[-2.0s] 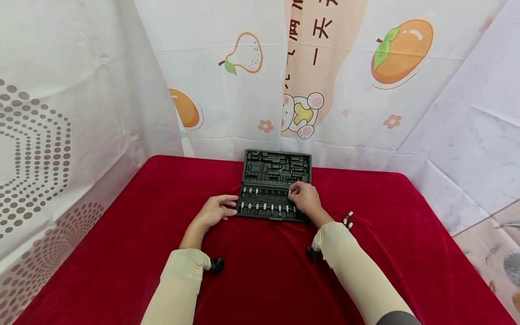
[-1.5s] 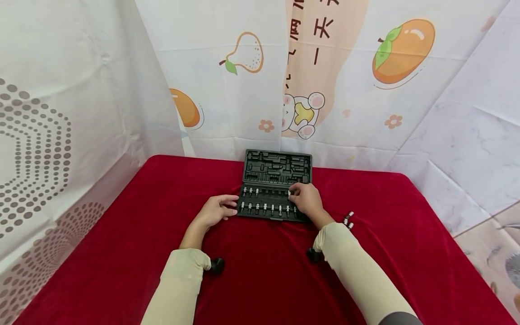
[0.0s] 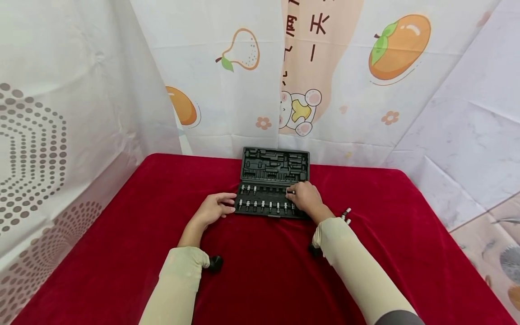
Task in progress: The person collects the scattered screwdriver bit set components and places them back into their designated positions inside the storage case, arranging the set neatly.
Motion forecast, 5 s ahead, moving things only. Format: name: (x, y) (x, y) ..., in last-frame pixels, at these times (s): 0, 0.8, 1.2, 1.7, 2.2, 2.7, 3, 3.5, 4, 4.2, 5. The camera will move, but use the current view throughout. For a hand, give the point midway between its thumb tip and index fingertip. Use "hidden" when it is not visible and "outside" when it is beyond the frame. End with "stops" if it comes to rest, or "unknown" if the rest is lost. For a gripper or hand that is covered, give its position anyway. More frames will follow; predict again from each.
right hand: (285, 193) (293, 193) (301, 193) (311, 191) (324, 198) (335, 203) (338, 206) (345, 211) (348, 213) (349, 210) (341, 205)

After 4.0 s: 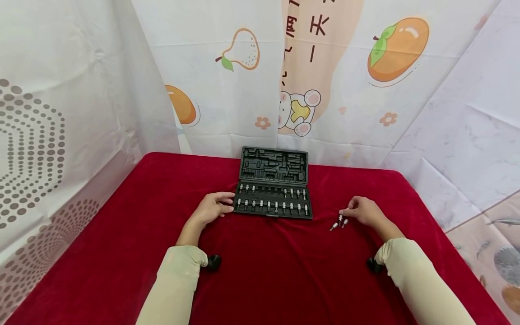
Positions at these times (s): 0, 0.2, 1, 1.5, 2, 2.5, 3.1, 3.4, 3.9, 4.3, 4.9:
silver socket screwdriver bit: (346, 210) (347, 207) (340, 204) (334, 201) (328, 196) (319, 194) (308, 191) (303, 190) (299, 190) (295, 190) (286, 190)
right hand: (346, 213) (346, 211) (339, 206) (334, 203) (327, 197) (317, 196) (306, 193) (300, 193) (297, 193) (293, 192) (283, 192)

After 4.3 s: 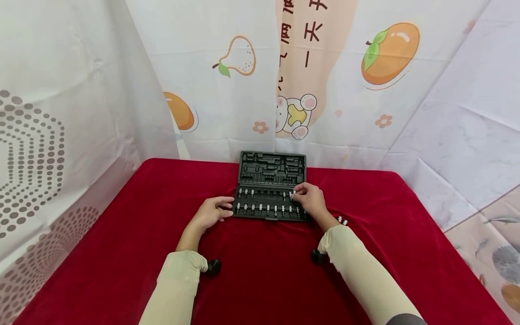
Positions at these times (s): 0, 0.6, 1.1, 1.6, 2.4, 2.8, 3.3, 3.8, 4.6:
silver socket screwdriver bit: (293, 192) (284, 193) (280, 193) stops
right hand: (292, 195) (282, 195) (278, 194) (276, 195) (275, 195) (274, 194) (277, 193) (296, 198) (322, 208)

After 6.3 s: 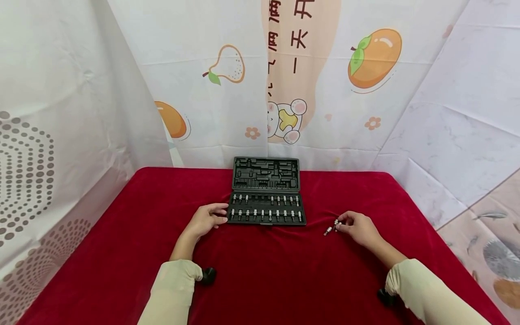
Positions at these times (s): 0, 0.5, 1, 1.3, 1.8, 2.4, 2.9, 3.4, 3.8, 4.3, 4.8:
silver socket screwdriver bit: (340, 225) (339, 224) (338, 222) (333, 219) (322, 212) (304, 207) (294, 203) (285, 199) (282, 198) (274, 198) (270, 199)
right hand: (338, 227) (340, 229) (337, 226) (333, 222) (320, 215) (302, 210) (293, 205) (284, 200) (280, 199) (272, 199) (268, 198)

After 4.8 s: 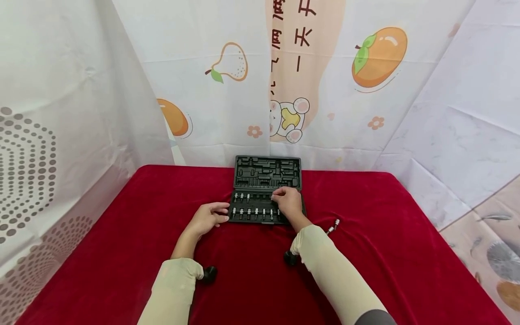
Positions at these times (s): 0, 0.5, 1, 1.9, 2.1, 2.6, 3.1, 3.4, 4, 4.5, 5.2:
right hand: (270, 197) (268, 197) (266, 196) (264, 199) (268, 199) (283, 201) (293, 206) (300, 206) (315, 213) (326, 220) (334, 223)

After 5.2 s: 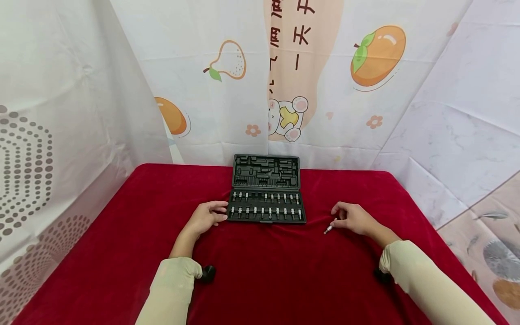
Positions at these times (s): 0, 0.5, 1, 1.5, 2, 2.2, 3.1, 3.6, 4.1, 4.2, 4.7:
silver socket screwdriver bit: (333, 223) (335, 222) (333, 216) (331, 208) (326, 201) (322, 197) (308, 190) (296, 190) (292, 189) (289, 190) (282, 191)
right hand: (332, 222) (336, 224) (334, 220) (331, 211) (326, 203) (322, 200) (307, 192) (295, 191) (290, 191) (288, 191) (281, 193)

